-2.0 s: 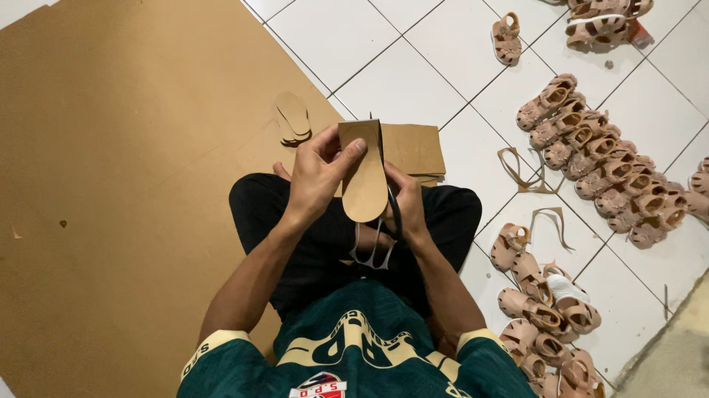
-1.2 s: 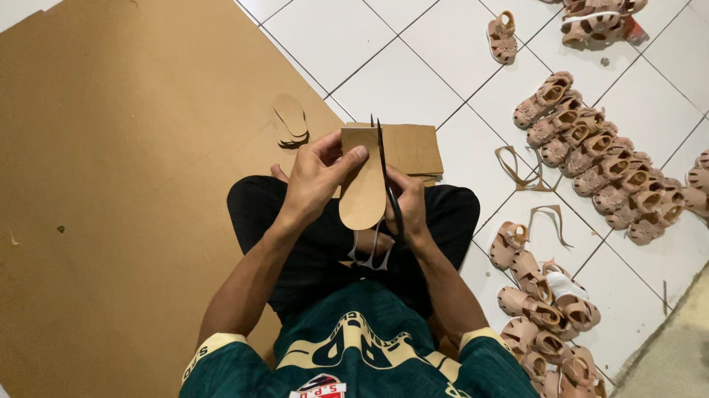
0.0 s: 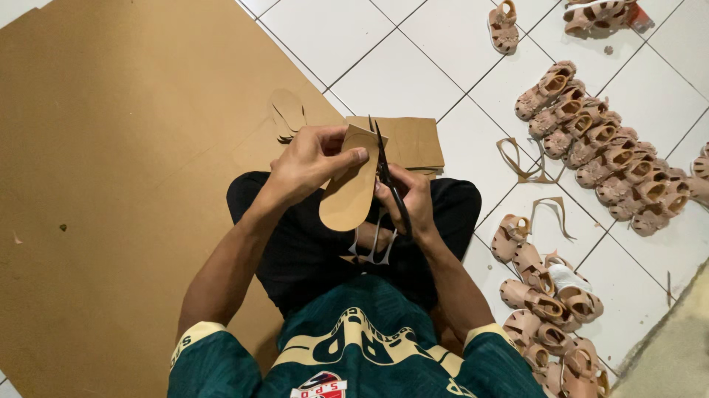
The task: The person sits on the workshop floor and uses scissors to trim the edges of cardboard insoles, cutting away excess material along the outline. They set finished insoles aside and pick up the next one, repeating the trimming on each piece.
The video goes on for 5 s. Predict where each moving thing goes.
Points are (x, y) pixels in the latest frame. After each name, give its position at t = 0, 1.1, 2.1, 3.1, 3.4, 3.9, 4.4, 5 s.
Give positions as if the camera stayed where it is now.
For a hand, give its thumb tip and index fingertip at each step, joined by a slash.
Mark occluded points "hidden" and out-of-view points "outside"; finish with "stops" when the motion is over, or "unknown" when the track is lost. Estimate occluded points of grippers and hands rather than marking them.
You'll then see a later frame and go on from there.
black scissors: (384, 174) (373, 151) (380, 153) (380, 152) (374, 154) stops
brown cardboard insole: (351, 181) (327, 133) (328, 138) (326, 121) (317, 123) (322, 134) stops
left hand: (366, 152)/(368, 147) (345, 123)/(331, 98) (350, 134)/(339, 104) (345, 124)/(337, 94) (347, 119)/(338, 95) (352, 131)/(344, 106) (350, 133)/(345, 106) (353, 140)/(350, 115)
right hand: (372, 184)/(370, 173) (364, 154)/(356, 143) (367, 158)/(360, 149) (366, 160)/(362, 154) (364, 164)/(357, 140) (362, 160)/(358, 154) (362, 164)/(358, 158) (365, 169)/(359, 167)

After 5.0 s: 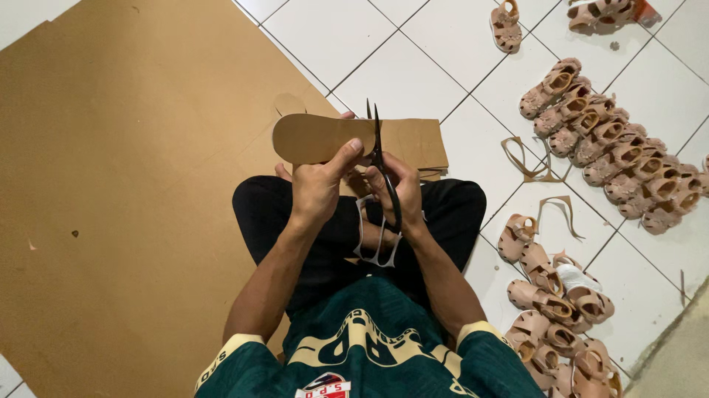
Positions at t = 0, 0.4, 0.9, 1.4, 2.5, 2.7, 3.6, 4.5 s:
black scissors: (378, 158) (378, 164) (366, 171) (368, 161) (371, 166) (372, 166) (375, 169) (374, 173)
brown cardboard insole: (322, 138) (320, 131) (313, 121) (318, 126) (318, 122) (319, 119) (326, 109) (324, 114)
left hand: (356, 143)/(353, 118) (351, 142)/(351, 122) (336, 128)/(337, 126) (345, 139)/(347, 141) (345, 139)/(345, 138) (344, 138)/(344, 138) (347, 136)/(344, 128) (343, 141)/(339, 136)
right hand: (368, 171)/(362, 169) (365, 174)/(360, 164) (362, 176)/(350, 155) (357, 167)/(356, 171) (362, 178)/(355, 170) (361, 180)/(356, 169) (364, 186)/(363, 179) (362, 188)/(366, 186)

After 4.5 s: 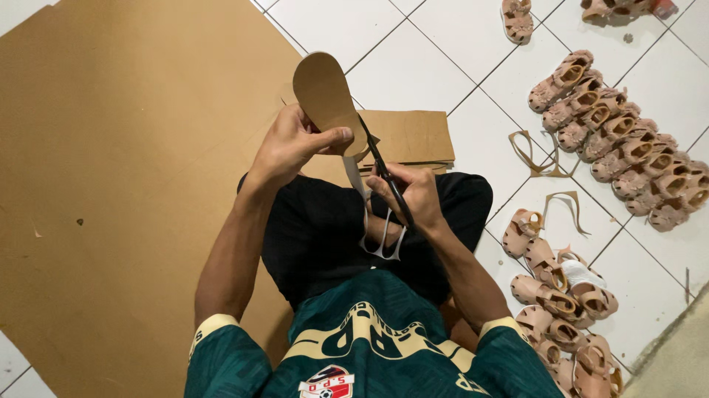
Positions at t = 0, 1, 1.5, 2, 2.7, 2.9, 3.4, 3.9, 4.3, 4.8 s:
black scissors: (380, 165) (390, 169) (391, 175) (430, 153) (434, 158) (424, 149) (413, 169) (395, 190) (398, 192) (397, 196)
brown cardboard insole: (331, 104) (312, 144) (310, 150) (340, 180) (370, 194) (373, 192) (358, 189) (357, 196) (363, 196) (363, 201)
left hand: (350, 131)/(346, 126) (337, 143)/(340, 128) (338, 150)/(343, 136) (356, 180)/(346, 176) (363, 181)/(367, 173) (368, 184)/(369, 145) (359, 159)/(360, 148) (362, 170)/(366, 160) (364, 173)/(368, 162) (363, 178)/(367, 167)
right hand: (368, 180)/(372, 178) (364, 190)/(388, 155) (367, 200)/(389, 166) (402, 172)/(411, 156) (395, 181)/(413, 161) (387, 172)/(399, 156) (388, 181)/(399, 162) (382, 216)/(394, 174) (378, 227)/(398, 176) (378, 234)/(395, 181)

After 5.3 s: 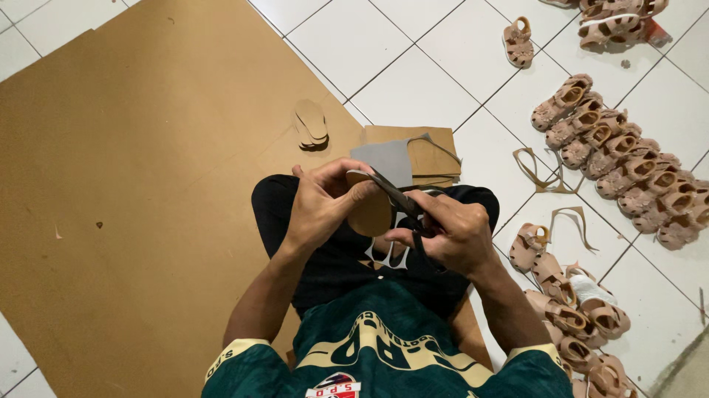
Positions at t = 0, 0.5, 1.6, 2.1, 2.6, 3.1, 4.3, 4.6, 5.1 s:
black scissors: (405, 205) (405, 206) (415, 178) (398, 192) (401, 201) (402, 206) (407, 195) (416, 185) (418, 212)
brown cardboard insole: (368, 205) (343, 208) (358, 163) (320, 163) (321, 168) (320, 169) (369, 185) (356, 183) (311, 117)
left hand: (373, 187)/(376, 176) (363, 191)/(361, 177) (363, 167)/(363, 163) (351, 172)/(351, 159) (353, 183)/(349, 166) (355, 190)/(348, 168) (366, 173)/(362, 155) (361, 162)/(356, 148) (308, 98)/(277, 98)
right hand: (388, 240)/(404, 195) (393, 238)/(410, 199) (387, 187)/(398, 174) (381, 217)/(401, 185) (385, 232)/(403, 194) (389, 238)/(408, 203) (383, 208)/(392, 197) (391, 201)/(400, 189) (398, 220)/(404, 211)

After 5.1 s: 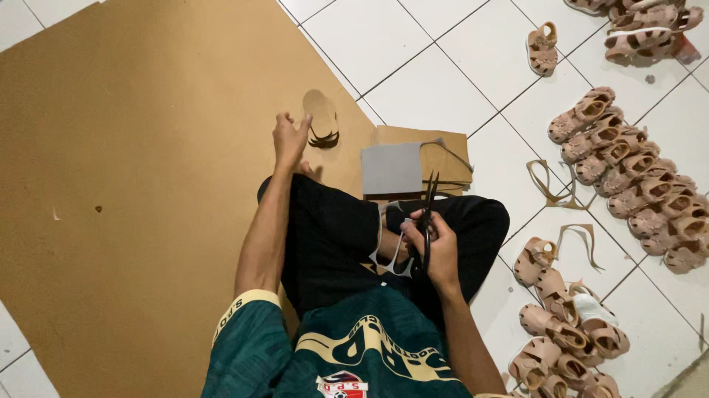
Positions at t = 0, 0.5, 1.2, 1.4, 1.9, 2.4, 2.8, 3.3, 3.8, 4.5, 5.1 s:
black scissors: (425, 219) (442, 225) (528, 227) (581, 245) (575, 195) (408, 212) (404, 197) (407, 197) (408, 202) (405, 201) (416, 202)
brown cardboard sheet with gray backing: (392, 168) (398, 161) (487, 203) (533, 208) (512, 184) (413, 98) (423, 117) (429, 126) (434, 139) (429, 145) (434, 157)
left hand: (321, 94)/(289, 90) (390, 165)/(364, 140) (384, 182)/(380, 164) (401, 180)/(398, 167) (441, 156)/(451, 150) (373, 124)/(365, 97) (374, 145)/(371, 118) (374, 144)/(366, 113) (382, 154)/(379, 128) (377, 147)/(375, 124) (389, 160)/(386, 137)
right hand: (405, 226)/(411, 217) (417, 231)/(428, 221) (502, 221)/(514, 221) (562, 229)/(575, 229) (548, 198)/(557, 193) (402, 219)/(396, 214) (394, 205)/(394, 183) (397, 210)/(396, 204) (397, 212)/(396, 205) (395, 210)/(397, 197) (400, 207)/(400, 197)

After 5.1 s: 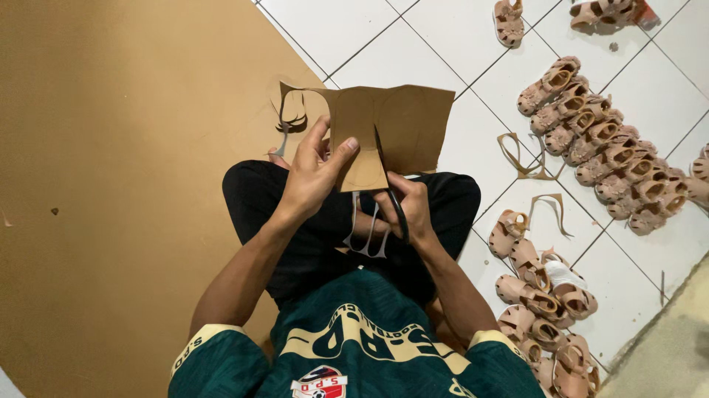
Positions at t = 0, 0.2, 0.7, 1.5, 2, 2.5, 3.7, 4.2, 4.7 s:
black scissors: (388, 182) (389, 183) (394, 175) (390, 170) (392, 163) (394, 165) (393, 168) stops
brown cardboard sheet with gray backing: (388, 134) (389, 134) (395, 142) (392, 146) (396, 151) (399, 156) (385, 164) (377, 165) (367, 154)
left hand: (355, 142)/(352, 117) (356, 143)/(354, 122) (362, 128)/(355, 125) (360, 124)/(360, 103) (368, 134)/(368, 116) (372, 140)/(372, 120) (374, 145)/(369, 119) (373, 145)/(368, 119) (356, 118)/(361, 93)
right hand: (372, 189)/(372, 179) (374, 190)/(375, 182) (376, 184)/(376, 182) (381, 189)/(375, 178) (378, 184)/(375, 170) (377, 185)/(378, 170) (382, 177)/(380, 167) (383, 181)/(382, 178) (380, 179)/(380, 178)

